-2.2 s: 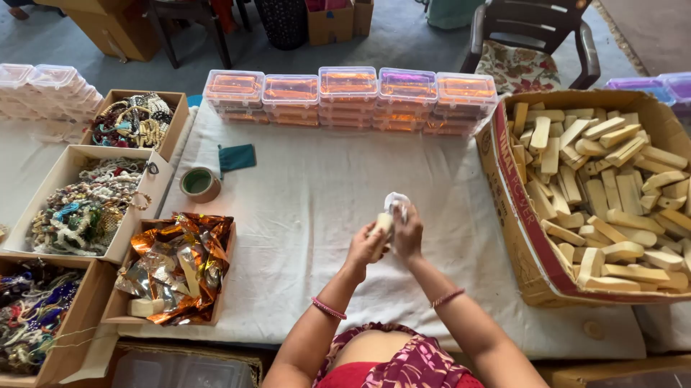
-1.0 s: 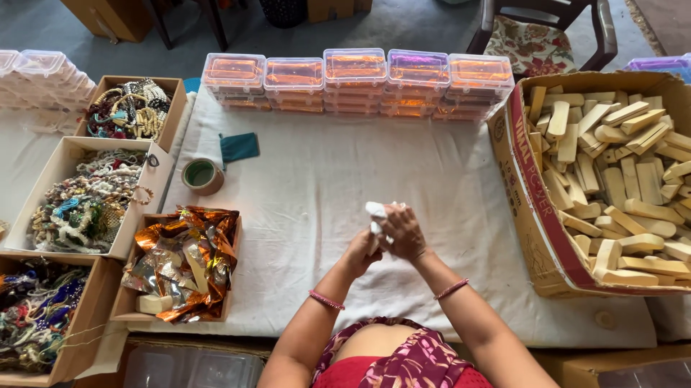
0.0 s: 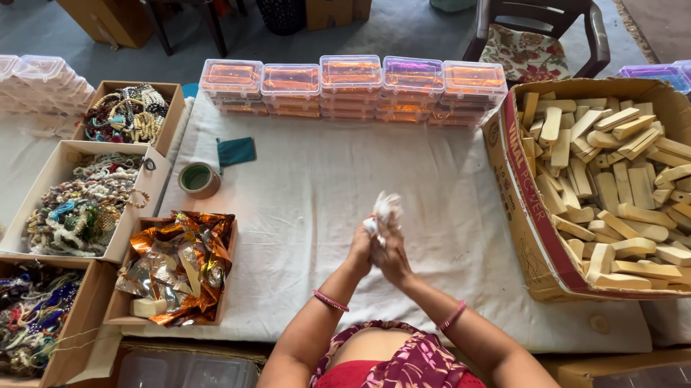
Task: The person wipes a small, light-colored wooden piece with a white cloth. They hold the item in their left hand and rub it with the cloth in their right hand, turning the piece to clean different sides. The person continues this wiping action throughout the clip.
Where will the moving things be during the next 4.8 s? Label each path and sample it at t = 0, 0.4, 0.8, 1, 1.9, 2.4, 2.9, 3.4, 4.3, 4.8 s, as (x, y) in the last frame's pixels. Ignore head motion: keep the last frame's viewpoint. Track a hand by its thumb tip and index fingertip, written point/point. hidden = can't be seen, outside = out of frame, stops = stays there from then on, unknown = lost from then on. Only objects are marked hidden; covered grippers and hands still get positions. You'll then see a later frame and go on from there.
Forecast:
white cloth: (384, 212) (371, 222) (380, 217) (394, 207) (394, 213) (394, 219) (389, 213) (388, 225) (385, 222) (387, 195)
light wooden piece: hidden hidden hidden (379, 237) (382, 227) (377, 229) (378, 217) (391, 203) (393, 213) (396, 222)
light wooden piece: hidden hidden hidden hidden (373, 251) (373, 251) hidden hidden hidden (371, 227)
left hand: (375, 219)/(384, 215) (370, 215)/(382, 216) (374, 217)/(384, 214) (382, 223)/(389, 226) (382, 221)/(386, 225) (373, 221)/(379, 225) (369, 215)/(373, 209) (375, 216)/(379, 215) (380, 212)/(393, 208) (367, 213)/(374, 205)
right hand: (380, 233)/(380, 211) (379, 226)/(381, 210) (373, 234)/(376, 219) (401, 208)/(401, 205) (405, 212)/(401, 214) (398, 203)/(398, 195) (401, 203)/(399, 197) (391, 215)/(402, 197) (380, 230)/(389, 206) (385, 203)/(384, 189)

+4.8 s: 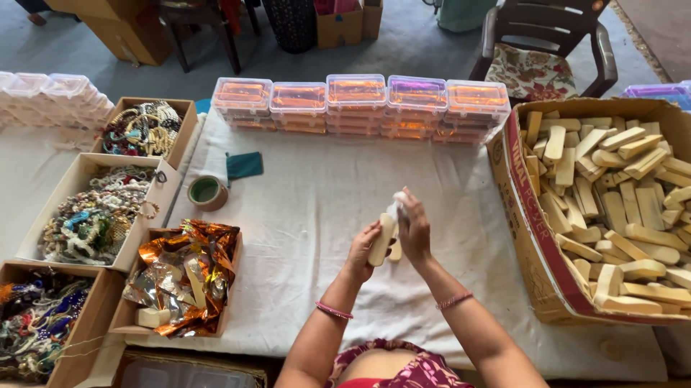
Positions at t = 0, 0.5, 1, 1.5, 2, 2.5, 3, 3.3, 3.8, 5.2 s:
white cloth: (396, 208) (381, 238) (393, 234) (411, 215) (419, 215) (423, 210) (405, 229) (417, 205) (418, 220) (380, 256)
light wooden piece: (395, 248) (395, 248) (395, 248) (395, 248) (395, 248) (395, 248) (395, 248) (395, 248) (395, 248) (389, 217)
light wooden piece: (380, 239) (385, 216) (387, 227) (390, 238) (392, 249) (395, 248) (391, 240) (399, 248) (394, 244) (397, 231)
left hand: (377, 226)/(383, 218) (374, 220)/(384, 212) (383, 225)/(395, 227) (390, 228)/(401, 221) (397, 234)/(404, 237) (391, 230)/(400, 233) (395, 232)/(398, 221) (399, 237)/(408, 235) (393, 234)/(402, 234) (374, 231)/(389, 236)
right hand: (394, 216)/(393, 202) (385, 250)/(379, 236) (380, 252)/(376, 242) (393, 230)/(399, 216) (401, 229)/(402, 217) (414, 224)/(415, 213) (411, 224)/(413, 214) (410, 220)/(414, 206) (417, 224)/(417, 220) (375, 256)/(368, 240)

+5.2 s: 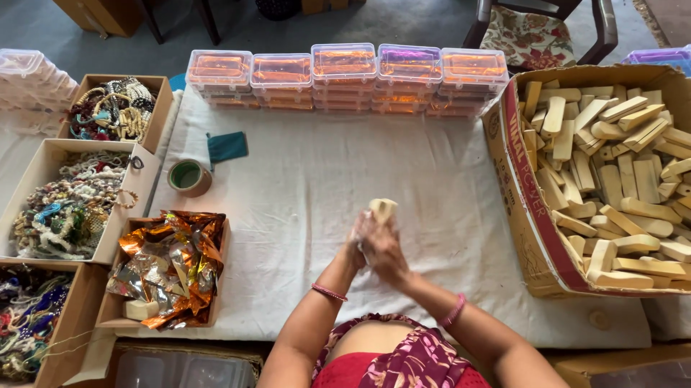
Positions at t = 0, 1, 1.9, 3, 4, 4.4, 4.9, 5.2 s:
white cloth: (370, 239) (352, 254) (363, 221) (381, 217) (422, 215) (404, 239) (405, 215) (400, 213)
light wooden piece: (377, 211) (344, 207) (382, 217) hidden (388, 221) (377, 208) stops
light wooden piece: (388, 211) (356, 206) (401, 256) (401, 256) (401, 256) (394, 229) (399, 221) (402, 216)
left hand: (365, 212)/(380, 217) (335, 195)/(350, 191) (372, 223)/(386, 232) (391, 224)/(396, 231) (391, 223)/(389, 220) (383, 216)/(398, 216) (385, 220)/(394, 206) (392, 215)/(399, 209)
right hand: (366, 239)/(358, 223) (337, 302)/(325, 290) (370, 256)/(368, 230) (391, 211)/(395, 209) (405, 212)/(411, 210) (396, 238)/(399, 222) (388, 232)/(387, 215) (401, 220)/(403, 208)

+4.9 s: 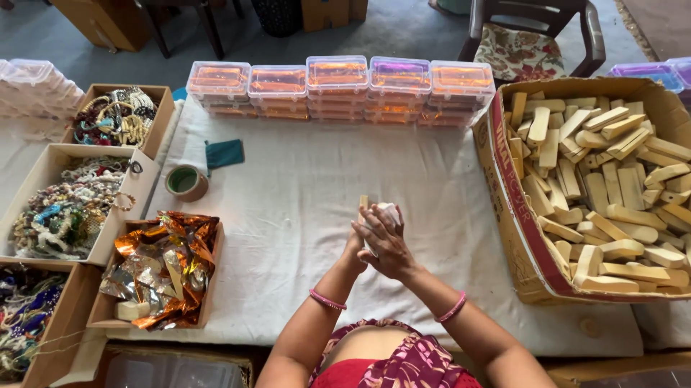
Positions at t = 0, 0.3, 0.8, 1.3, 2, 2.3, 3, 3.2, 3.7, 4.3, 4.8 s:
white cloth: (388, 214) (384, 213) (396, 223) (384, 220) (377, 187) (401, 200) (399, 220) (367, 228) (350, 219) (387, 209) (391, 225)
light wooden piece: (363, 208) (363, 208) (361, 204) (366, 212) (374, 223) (377, 228) (390, 204) hidden hidden hidden (392, 204)
light wooden piece: (384, 222) (387, 217) (392, 211) (395, 216) (402, 224) (402, 224) (373, 229) (366, 202) (373, 217) (381, 234) (374, 210)
left hand: (371, 221)/(380, 208) (378, 216)/(385, 211) (379, 215)/(377, 207) (370, 209)/(378, 203) (380, 221)/(383, 218) (374, 214)/(385, 219) (372, 215)/(367, 206) (360, 205)/(371, 200) (373, 220)/(383, 219) (381, 212)/(386, 204) (382, 220)/(377, 200)
right hand: (371, 230)/(370, 214) (385, 219)/(387, 208) (393, 214)/(399, 203) (375, 222)/(377, 201) (372, 219)/(376, 208) (400, 199)/(402, 198) (389, 225)/(394, 211) (363, 234)/(362, 214) (356, 226)/(362, 214) (399, 199)/(399, 199) (388, 205)/(386, 200)

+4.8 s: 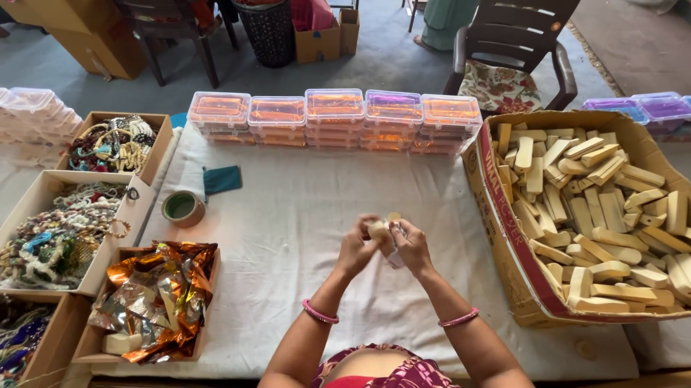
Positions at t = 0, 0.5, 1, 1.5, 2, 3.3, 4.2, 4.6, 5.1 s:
white cloth: (394, 248) (358, 258) (362, 246) (381, 226) (384, 221) (366, 243) (363, 263) (376, 245) (382, 236)
light wooden piece: (394, 223) (394, 223) (394, 223) (394, 223) (394, 223) (394, 223) (377, 230) (369, 233) (375, 251)
light wooden piece: (379, 233) (362, 224) hidden hidden hidden (393, 240) (369, 236) stops
left hand: (385, 244)/(380, 224) (354, 216)/(369, 208) (360, 231)/(371, 224) (362, 236)/(373, 231) (366, 240)/(381, 236) (369, 243)/(380, 242) (351, 236)/(355, 232) (373, 239)/(388, 238) (371, 238)/(383, 238)
right hand: (390, 229)/(389, 223) (360, 238)/(362, 215) (368, 245)/(364, 229) (370, 241)/(369, 233) (371, 242)/(372, 230) (364, 266)/(364, 252) (362, 266)/(362, 251) (375, 227)/(375, 222) (388, 221)/(384, 214)

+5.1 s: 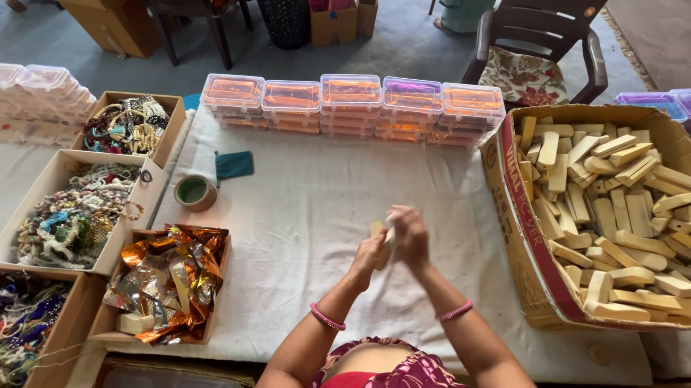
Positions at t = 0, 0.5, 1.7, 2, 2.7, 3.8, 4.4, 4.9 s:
white cloth: (391, 235) (404, 242) (363, 255) (368, 250) (411, 213) (393, 229) (384, 238) (363, 302)
light wooden piece: (383, 252) (396, 244) (404, 240) (388, 235) (399, 244) (388, 230) (377, 229) (350, 241)
left hand: (380, 236)/(392, 237) (395, 243)/(402, 239) (385, 241)/(392, 233) (380, 239)/(388, 239) (392, 240)/(403, 235) (378, 232)/(385, 222) (372, 227)/(374, 220) (343, 226)/(352, 221)
right hand: (397, 220)/(393, 214) (406, 229)/(408, 227) (371, 273)/(365, 257) (381, 258)/(379, 243) (406, 224)/(411, 209) (388, 241)/(390, 224) (374, 258)/(382, 232) (365, 275)/(358, 264)

